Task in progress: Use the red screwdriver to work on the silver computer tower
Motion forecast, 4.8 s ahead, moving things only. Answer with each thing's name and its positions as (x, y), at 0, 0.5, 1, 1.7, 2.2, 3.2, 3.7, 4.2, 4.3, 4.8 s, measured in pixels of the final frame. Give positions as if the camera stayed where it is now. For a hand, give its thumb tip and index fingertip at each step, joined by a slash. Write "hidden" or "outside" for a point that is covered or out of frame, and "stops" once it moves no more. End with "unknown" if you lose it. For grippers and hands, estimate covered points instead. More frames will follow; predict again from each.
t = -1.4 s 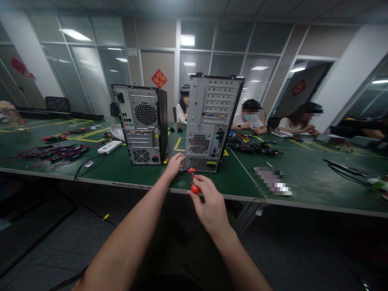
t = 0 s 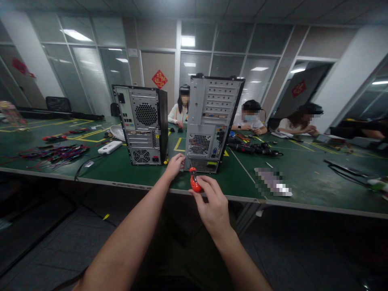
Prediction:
left hand: (186, 158)/(184, 161) (186, 157)/(184, 160) (186, 157)/(184, 160) (186, 158)/(184, 160) (186, 157)/(184, 160) (184, 149)/(184, 160) stops

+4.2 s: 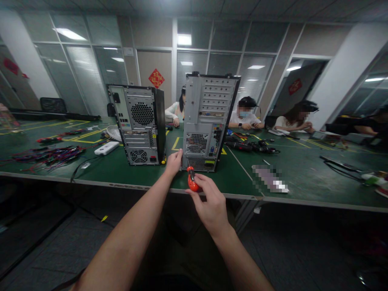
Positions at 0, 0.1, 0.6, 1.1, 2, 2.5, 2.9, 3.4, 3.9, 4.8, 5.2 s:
right hand: (191, 188)/(190, 177) (193, 188)/(187, 177) (192, 189)/(186, 178) (192, 189)/(185, 177) (194, 189)/(183, 179) (196, 191)/(182, 178) (189, 189)/(188, 177) (189, 191)/(185, 178) (190, 189)/(188, 177) (194, 191)/(181, 179) (193, 190)/(185, 177)

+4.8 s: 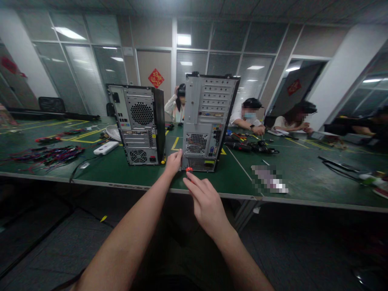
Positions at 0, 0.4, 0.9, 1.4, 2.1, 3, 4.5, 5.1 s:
right hand: (194, 191)/(180, 179) (193, 189)/(185, 177) (193, 188)/(188, 175) (194, 188)/(187, 175) (194, 189)/(184, 181) (191, 190)/(187, 178) (189, 189)/(189, 179) (194, 189)/(184, 179)

